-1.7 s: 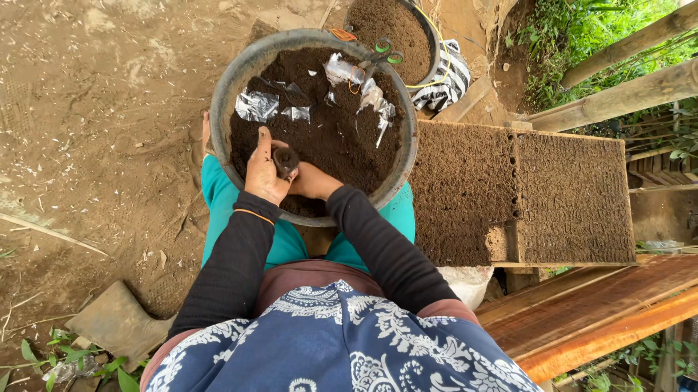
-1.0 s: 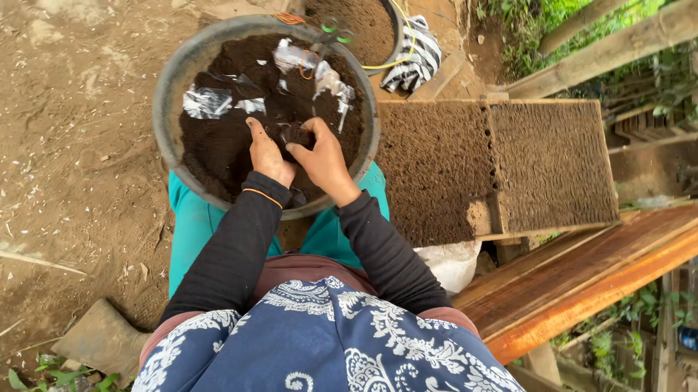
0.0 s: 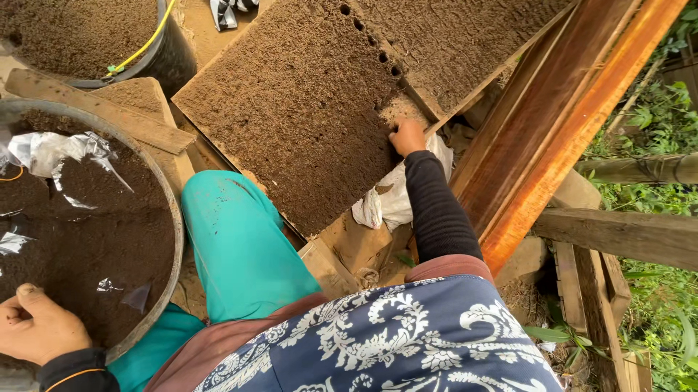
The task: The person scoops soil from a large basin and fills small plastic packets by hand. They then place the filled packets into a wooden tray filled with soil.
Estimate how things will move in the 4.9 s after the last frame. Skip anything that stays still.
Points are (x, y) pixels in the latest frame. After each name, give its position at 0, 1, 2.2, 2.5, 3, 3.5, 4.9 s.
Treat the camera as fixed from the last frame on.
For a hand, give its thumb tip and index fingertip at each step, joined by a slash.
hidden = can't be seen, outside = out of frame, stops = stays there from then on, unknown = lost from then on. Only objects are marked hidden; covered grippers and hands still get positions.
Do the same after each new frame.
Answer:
small clear plastic packet: (108, 285) (108, 285) (53, 312) (85, 295) outside (54, 289) (37, 319)
left hand: (24, 288)/(37, 305) (9, 317)/(23, 314) (26, 323)/(65, 319) (69, 314)/(50, 292) outside (42, 306)/(43, 296) outside/(2, 331)
right hand: (393, 137)/(395, 135) (112, 268)/(115, 258) (46, 324)/(45, 326) (75, 310)/(66, 310) (89, 311)/(90, 264) outside (39, 313)/(25, 289)

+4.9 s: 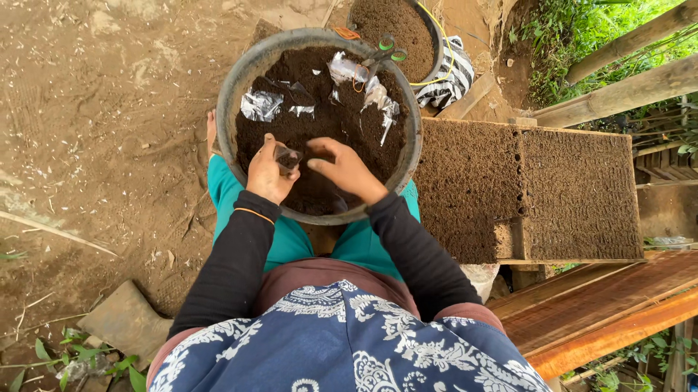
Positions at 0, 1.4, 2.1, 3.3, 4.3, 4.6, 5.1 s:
small clear plastic packet: (287, 160) (293, 160) (289, 160) (513, 238) hidden hidden hidden
small clear plastic packet: (339, 204) (339, 204) (339, 204) (339, 204) (339, 204) (339, 204) (344, 173)
left hand: (268, 139)/(285, 150) (277, 135)/(288, 146) (261, 130)/(285, 144) (282, 137)/(285, 145) (260, 140)/(263, 144) (257, 140)/(264, 146) (278, 146)/(286, 153)
right hand: (308, 159)/(307, 141) (309, 167)/(286, 154) (308, 135)/(312, 123) (516, 239)/(520, 239) (476, 187)/(478, 176) (371, 173)/(368, 174) (349, 167)/(347, 160)

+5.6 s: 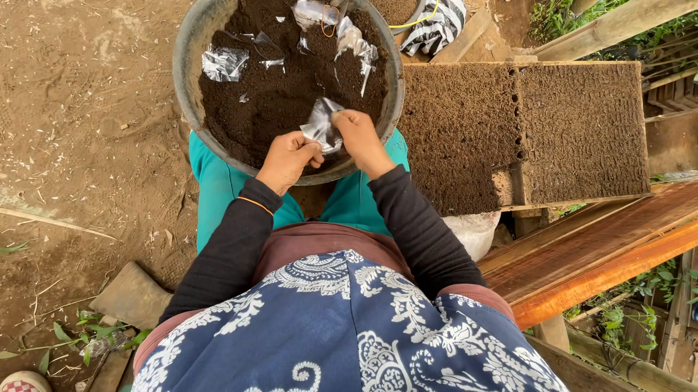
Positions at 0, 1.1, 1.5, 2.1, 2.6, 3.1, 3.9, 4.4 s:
small clear plastic packet: (320, 131) (292, 128) (283, 123) (239, 107) (292, 126) (290, 119) (248, 116) (262, 122)
small clear plastic packet: (326, 113) (351, 128) stops
left hand: (317, 147)/(321, 152) (281, 124)/(294, 131) (273, 121)/(277, 115) (216, 90)/(229, 85) (291, 128)/(293, 130) (287, 125)/(294, 128) (226, 86)/(242, 101) (238, 104)/(252, 114)
right hand: (336, 113)/(331, 122) (287, 149)/(292, 109) (298, 135)/(297, 130) (267, 143)/(265, 132) (294, 73)/(301, 60) (303, 102)/(297, 88) (293, 102)/(298, 92) (281, 69)/(287, 58)

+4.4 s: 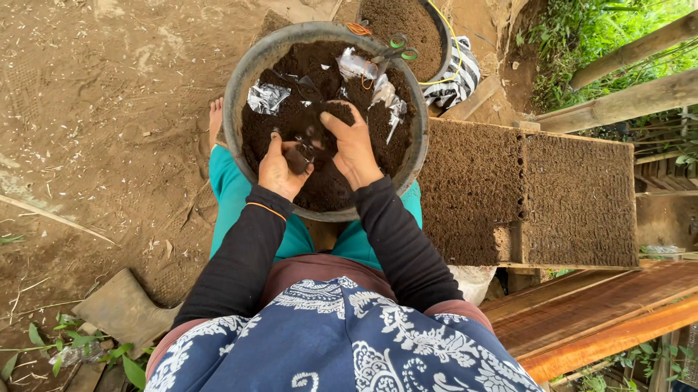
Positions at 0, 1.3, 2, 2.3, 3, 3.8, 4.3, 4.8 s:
small clear plastic packet: (298, 158) (300, 162) (436, 172) (514, 232) (492, 230) hidden hidden hidden
small clear plastic packet: (375, 173) (375, 173) (375, 173) (375, 173) (375, 173) (352, 170) (341, 160) (321, 158)
left hand: (277, 138)/(289, 149) (273, 128)/(294, 147) (321, 128)/(324, 142) (284, 130)/(288, 141) (258, 133)/(256, 145) (277, 135)/(282, 142) (329, 158)/(323, 154) (315, 156)/(324, 171)
right hand: (324, 114)/(330, 105) (319, 129)/(322, 120) (432, 177)/(444, 169) (512, 228)/(517, 231) (490, 226)/(490, 230) (359, 177)/(364, 181) (350, 156)/(350, 156) (331, 163)/(326, 164)

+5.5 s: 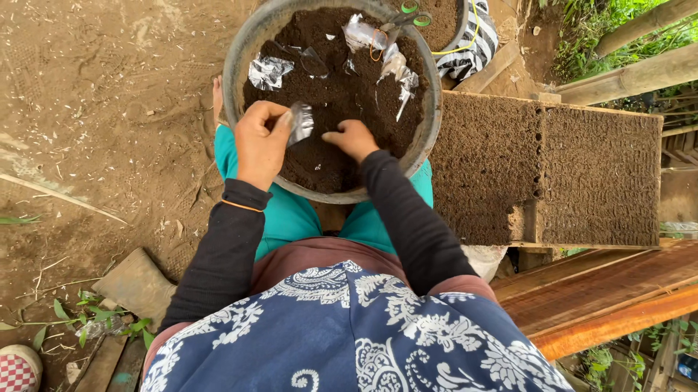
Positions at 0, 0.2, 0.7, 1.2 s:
small clear plastic packet: (299, 123) (291, 123) (327, 107) (334, 133)
left hand: (279, 114)/(287, 109) (271, 112)/(281, 98) (318, 132)/(323, 127) (326, 144)/(320, 148)
right hand: (322, 136)/(335, 130) (275, 161)/(288, 130) (350, 83)/(357, 75) (351, 111)/(355, 99)

